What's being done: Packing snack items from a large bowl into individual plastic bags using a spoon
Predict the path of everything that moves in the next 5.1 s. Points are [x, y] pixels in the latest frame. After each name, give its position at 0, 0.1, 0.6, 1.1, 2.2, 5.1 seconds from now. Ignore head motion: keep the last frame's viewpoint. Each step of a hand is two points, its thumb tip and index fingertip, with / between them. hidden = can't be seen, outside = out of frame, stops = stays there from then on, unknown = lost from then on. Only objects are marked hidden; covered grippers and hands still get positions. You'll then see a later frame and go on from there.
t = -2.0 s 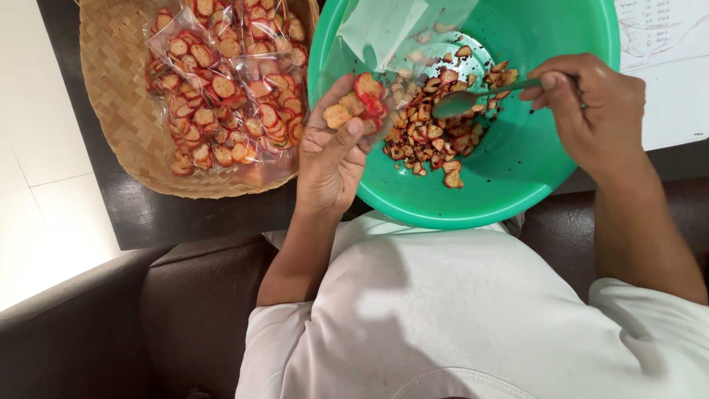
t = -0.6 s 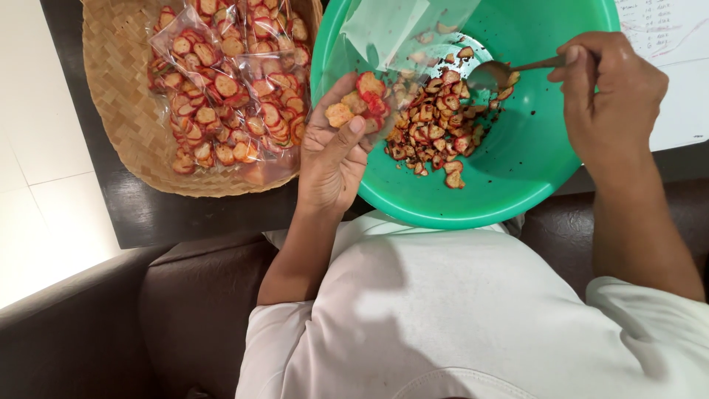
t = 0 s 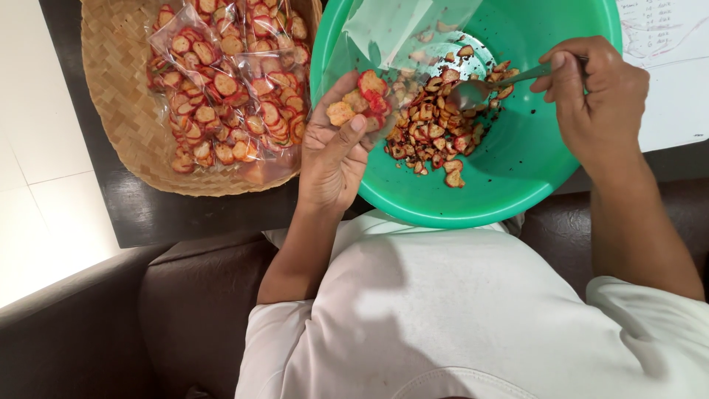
clear plastic bag of snack slices: [379, 63] [379, 63] [378, 65] [381, 67] [383, 68] [422, 56]
metal spoon: [507, 81] [504, 84] [513, 86] [502, 84] [441, 83] hidden
left hand: [361, 120]/[353, 76] [361, 119]/[353, 76] [360, 120]/[352, 76] [362, 122]/[354, 79] [360, 119]/[353, 76] [381, 131]/[387, 107]
right hand: [563, 52]/[550, 64] [562, 51]/[548, 64] [587, 45]/[570, 57] [577, 37]/[562, 51] [476, 47]/[470, 52] unknown

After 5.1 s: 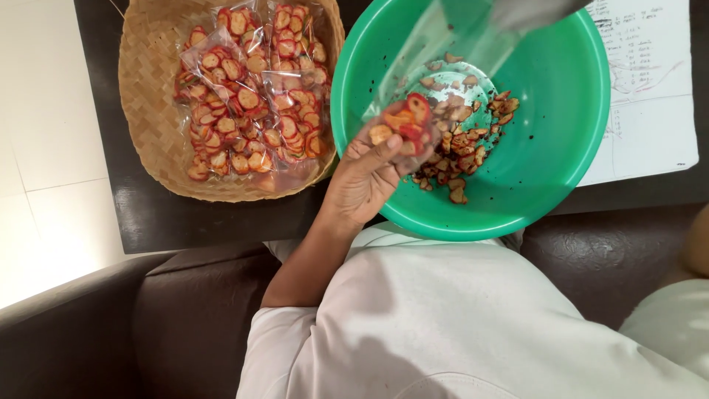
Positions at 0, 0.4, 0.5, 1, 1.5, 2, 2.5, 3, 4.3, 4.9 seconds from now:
clear plastic bag of snack slices: [439, 78] [392, 73] [390, 77] [389, 86] [399, 88] [401, 88] [402, 88] [405, 89] [388, 82] [391, 81]
metal spoon: hidden [564, 31] [526, 67] [533, 80] [525, 86] [515, 87] [516, 69] [525, 73] [482, 75] [484, 91]
left hand: [399, 142]/[404, 121] [375, 127]/[374, 89] [369, 127]/[365, 87] [368, 128]/[365, 94] [374, 132]/[369, 100] [376, 133]/[372, 101] [377, 133]/[372, 102] [379, 134]/[375, 102] [363, 130]/[357, 97] [369, 125]/[363, 92]

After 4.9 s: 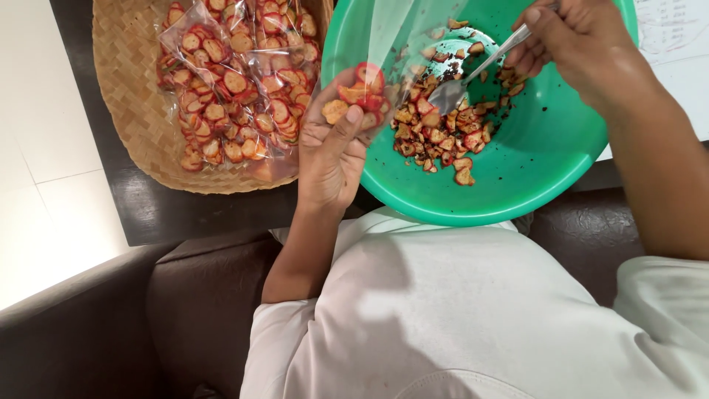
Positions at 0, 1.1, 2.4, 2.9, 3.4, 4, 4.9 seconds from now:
clear plastic bag of snack slices: [379, 60] [380, 65] [406, 63] [448, 70] [395, 69] [389, 69] [387, 73]
metal spoon: [487, 63] [478, 80] hidden hidden [590, 47] [524, 105] [538, 101]
left hand: [357, 112]/[349, 73] [357, 115]/[352, 78] [373, 117]/[368, 81] [395, 127]/[395, 90] [369, 120]/[364, 80] stops
right hand: [531, 11]/[520, 31] [518, 31]/[507, 46] unknown

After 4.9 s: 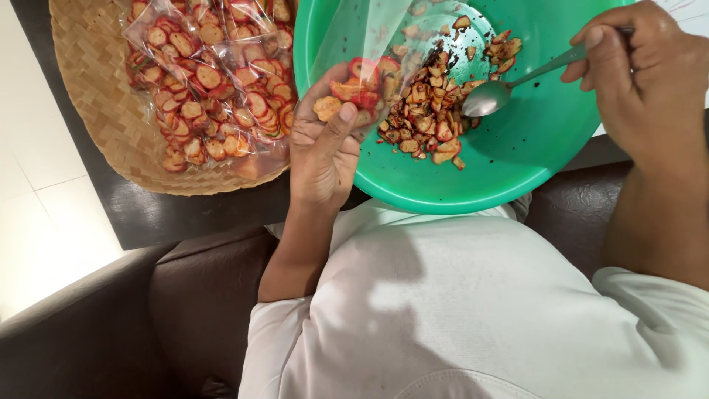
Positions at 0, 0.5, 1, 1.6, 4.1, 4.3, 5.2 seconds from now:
clear plastic bag of snack slices: [364, 57] [364, 60] [368, 60] [370, 59] [347, 48] [342, 51] [356, 55]
metal spoon: [530, 76] [505, 85] [486, 95] [507, 101] outside [461, 93] [439, 100]
left hand: [350, 108]/[343, 69] [350, 110]/[343, 70] [351, 110]/[346, 70] [355, 110]/[347, 67] [329, 105]/[332, 81] [327, 102]/[327, 73] [339, 101]/[332, 62]
right hand: [596, 24]/[582, 42] [552, 47]/[544, 56] [532, 66]/[519, 72] [554, 50]/[540, 60] outside/[647, 21] [531, 64]/[520, 66] [479, 73]/[470, 78]

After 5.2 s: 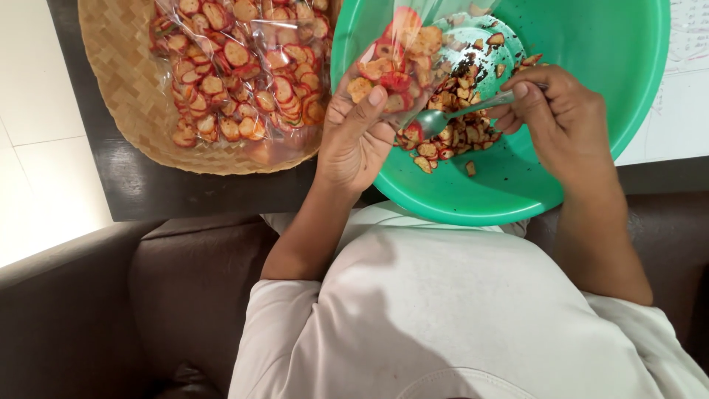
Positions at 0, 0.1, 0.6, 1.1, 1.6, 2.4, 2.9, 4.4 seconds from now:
clear plastic bag of snack slices: [404, 50] [405, 50] [438, 44] [464, 33] [443, 35] [454, 31] [423, 8] [405, 32]
metal spoon: [474, 107] [473, 110] [592, 81] outside outside [570, 75] [525, 68] [479, 49]
left hand: [380, 93]/[378, 53] [380, 94]/[376, 56] [398, 97]/[397, 52] [408, 102]/[411, 59] [399, 94]/[398, 100] [396, 90]/[394, 95] [370, 85]/[378, 82] [371, 71]/[368, 42]
right hand: [520, 86]/[508, 90] [523, 84]/[510, 88] outside/[703, 46] outside outside [691, 56]/[643, 61] [607, 63]/[585, 53] [526, 11]/[511, 18]

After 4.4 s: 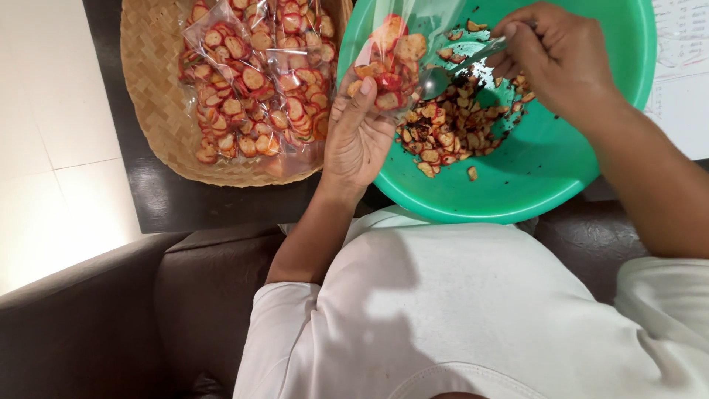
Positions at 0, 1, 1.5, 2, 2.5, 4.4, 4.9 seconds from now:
clear plastic bag of snack slices: [397, 50] [398, 51] [398, 51] [399, 51] [398, 50] [454, 58] [400, 55]
metal spoon: [468, 62] [471, 45] [469, 54] [470, 50] [454, 61] hidden [563, 67]
left hand: [367, 85]/[364, 61] [367, 87]/[367, 66] [369, 87]/[370, 55] [368, 86]/[370, 57] [370, 87]/[374, 48] [405, 105]/[424, 79] [393, 104]/[376, 71]
right hand: [507, 26]/[495, 33] [507, 23]/[495, 22] [504, 25]/[494, 25] [496, 14]/[483, 23] [488, 22]/[473, 36] unknown

